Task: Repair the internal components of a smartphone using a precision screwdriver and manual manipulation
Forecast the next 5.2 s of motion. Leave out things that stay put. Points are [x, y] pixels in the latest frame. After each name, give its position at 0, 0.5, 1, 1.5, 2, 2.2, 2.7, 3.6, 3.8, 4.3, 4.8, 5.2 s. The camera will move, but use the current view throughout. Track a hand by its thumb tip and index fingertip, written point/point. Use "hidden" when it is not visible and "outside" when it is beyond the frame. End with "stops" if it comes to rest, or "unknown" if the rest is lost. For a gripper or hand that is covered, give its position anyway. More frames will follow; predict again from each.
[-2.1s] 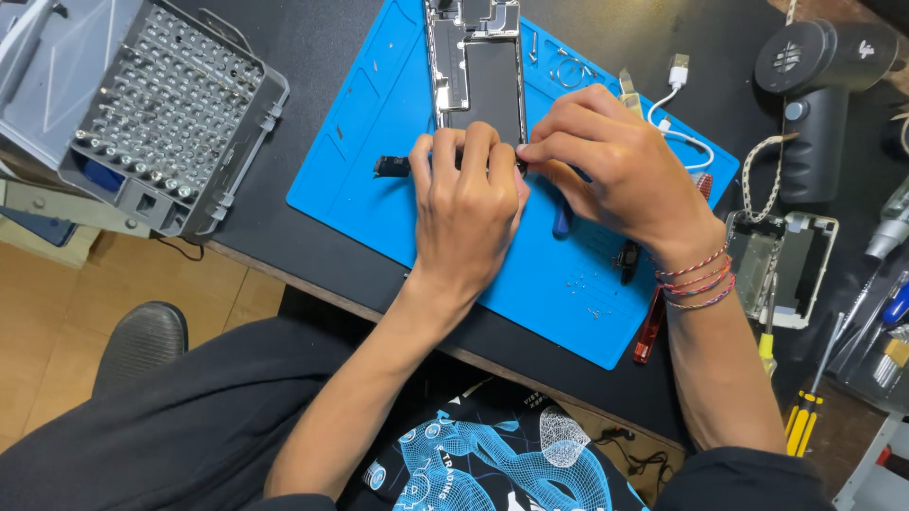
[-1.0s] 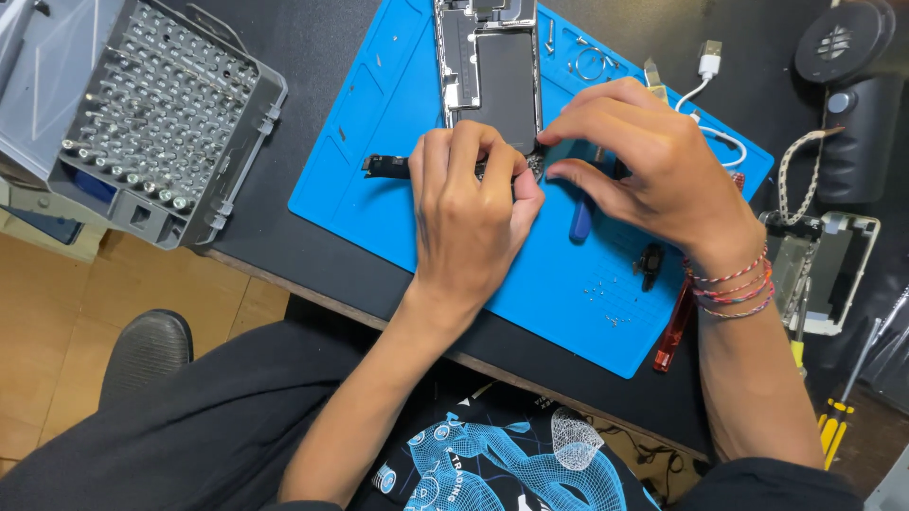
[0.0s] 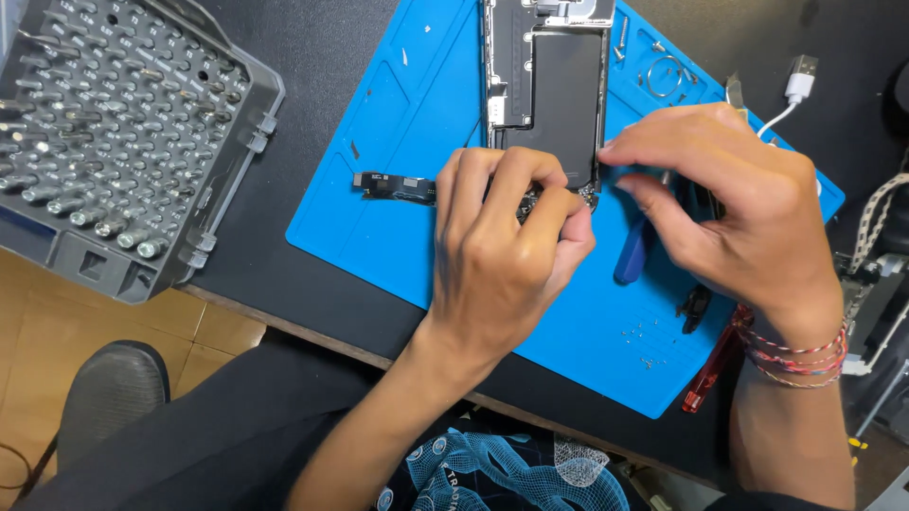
blue precision screwdriver: [635, 246] [635, 246] [634, 238] [557, 211] [519, 195] [523, 197] [526, 200] [529, 202] [532, 202] [537, 205] stops
opened smartphone: [547, 88] [541, 89] [526, 75] [542, 86] [542, 86] [547, 92] [553, 91] stops
left hand: [551, 188]/[550, 219] [551, 180]/[529, 213] [545, 193]/[527, 218] [556, 240]/[545, 200] [528, 202]/[533, 172] [534, 201]/[538, 175] [537, 208]/[547, 185] [552, 220]/[543, 192] [548, 215]/[553, 191] [523, 220]/[537, 205] [533, 220]/[530, 207] [527, 223]/[532, 212]
right hand: [626, 167]/[612, 160] [640, 148]/[603, 157] [660, 188]/[623, 200] [605, 219]/[614, 192] [607, 201]/[613, 149] [603, 204]/[606, 139] [604, 197]/[611, 143] [607, 194]/[613, 152] stops

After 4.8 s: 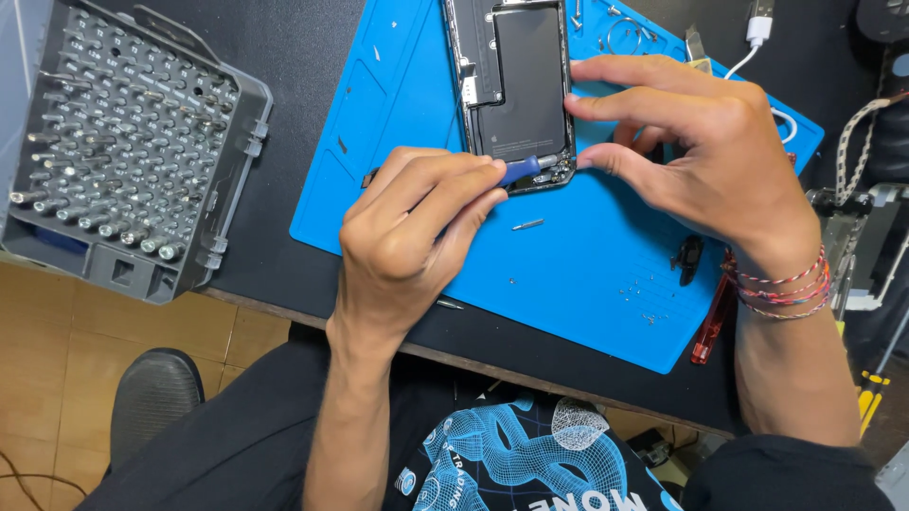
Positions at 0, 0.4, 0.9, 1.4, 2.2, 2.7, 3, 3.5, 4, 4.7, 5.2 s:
blue precision screwdriver: [514, 170] [515, 174] [511, 175] [508, 177] [506, 178] [498, 180] [503, 181] [520, 192] [521, 185] [505, 188] [499, 176]
left hand: [504, 182]/[498, 169] [500, 186]/[500, 174] [498, 191]/[498, 179] [495, 191]/[497, 182] [492, 191]/[491, 179] [471, 180]/[493, 176] [490, 181]/[493, 179] [527, 208]/[520, 182] [537, 204]/[519, 181] [506, 203]/[479, 183] [488, 195]/[496, 130]
right hand: [577, 155]/[576, 113] [577, 155]/[578, 112] [576, 153]/[574, 114] [577, 155]/[572, 116] [575, 157]/[572, 118] [566, 157]/[571, 132] stops

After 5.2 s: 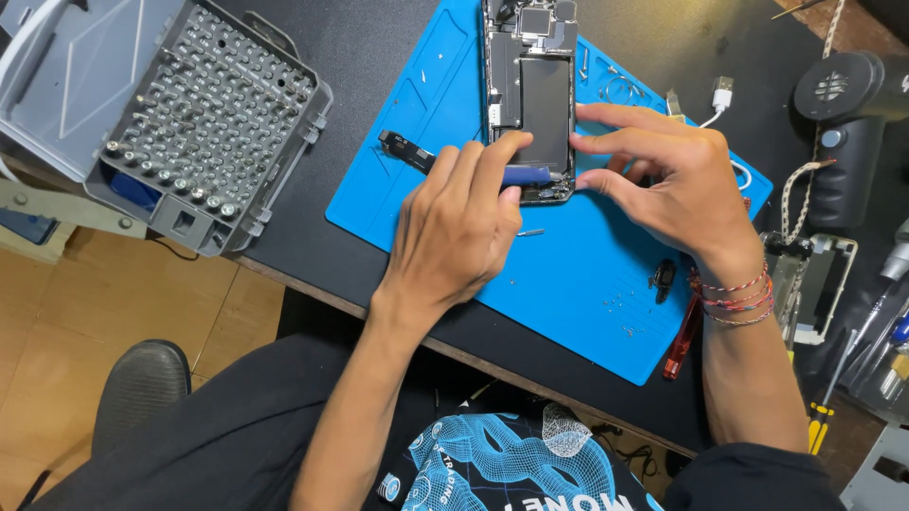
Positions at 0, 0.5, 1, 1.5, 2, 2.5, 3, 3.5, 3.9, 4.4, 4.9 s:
blue precision screwdriver: [521, 176] [526, 186] [525, 178] [523, 180] [517, 183] [503, 187] [507, 184] [505, 177] [504, 189] [509, 195] [518, 190]
left hand: [511, 191]/[523, 139] [531, 182]/[484, 196] [531, 191]/[497, 188] [519, 182]/[481, 199] [519, 171]/[457, 211] [513, 183]/[468, 191] [474, 193]/[483, 177] [469, 184]/[483, 164] [472, 194]/[480, 173] [476, 204]/[482, 180] [481, 201]/[491, 177]
right hand: [576, 176]/[580, 149] [577, 175]/[579, 150] [576, 175]/[578, 150] [577, 175]/[579, 150] [575, 190]/[570, 152] [516, 189]/[515, 171] [504, 202]/[517, 162] [514, 176]/[520, 166] [513, 193]/[520, 170] [536, 198]/[537, 193] [546, 188]/[542, 178]

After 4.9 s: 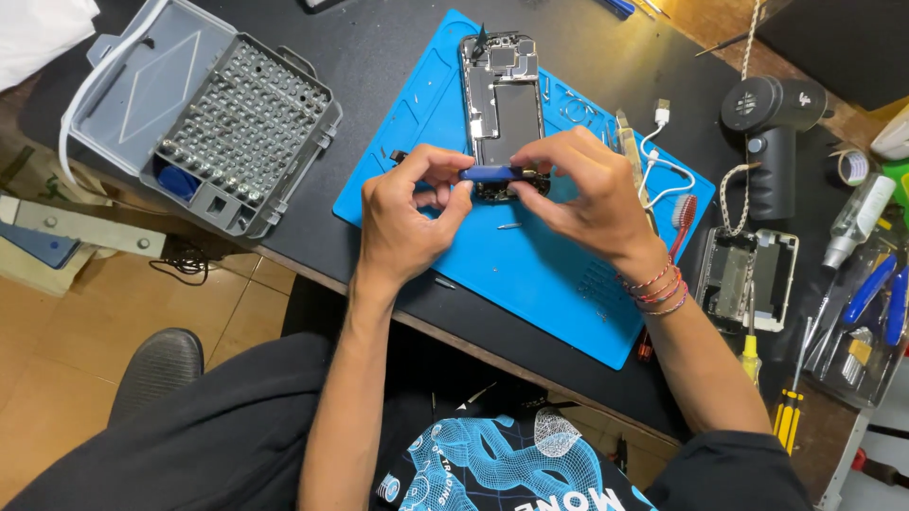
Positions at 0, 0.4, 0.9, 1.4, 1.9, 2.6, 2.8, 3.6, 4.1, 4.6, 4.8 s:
blue precision screwdriver: [494, 173] [496, 170] [496, 169] [499, 170] [497, 169] [491, 165] [485, 157] [486, 154] [487, 155] stops
left hand: [464, 182]/[471, 161] [465, 180]/[472, 159] [465, 179]/[471, 159] [466, 181]/[472, 161] [465, 182]/[471, 159] [452, 173]/[458, 150] [448, 166]/[450, 147] [451, 164]/[449, 143] [452, 166]/[451, 144] [456, 169]/[454, 150] [456, 171]/[454, 152]
right hand: [518, 175]/[513, 163] [519, 172]/[517, 160] [520, 171]/[520, 153] [521, 173]/[521, 141] [523, 172]/[520, 138] [527, 170]/[532, 131] [533, 169]/[538, 126] [567, 152]/[574, 118] [592, 137]/[590, 104] [603, 144]/[579, 118] [588, 149]/[573, 125]

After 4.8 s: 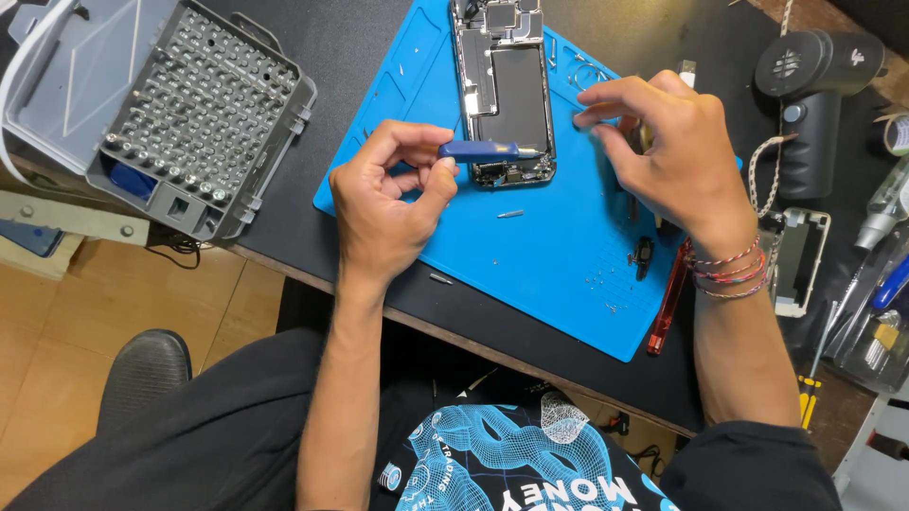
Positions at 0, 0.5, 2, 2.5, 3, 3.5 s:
blue precision screwdriver: [487, 150] [491, 147] [549, 147] [582, 271] [569, 327] [588, 345]
left hand: [449, 162]/[447, 140] [451, 162]/[449, 142] [506, 168]/[508, 143] [535, 290]/[539, 272] [523, 337]/[530, 324] [537, 354]/[545, 341]
right hand: [601, 127]/[584, 101] [593, 150]/[541, 103] [632, 142]/[625, 80] [625, 264]/[636, 211] [650, 317]/[644, 287] [643, 334]/[634, 304]

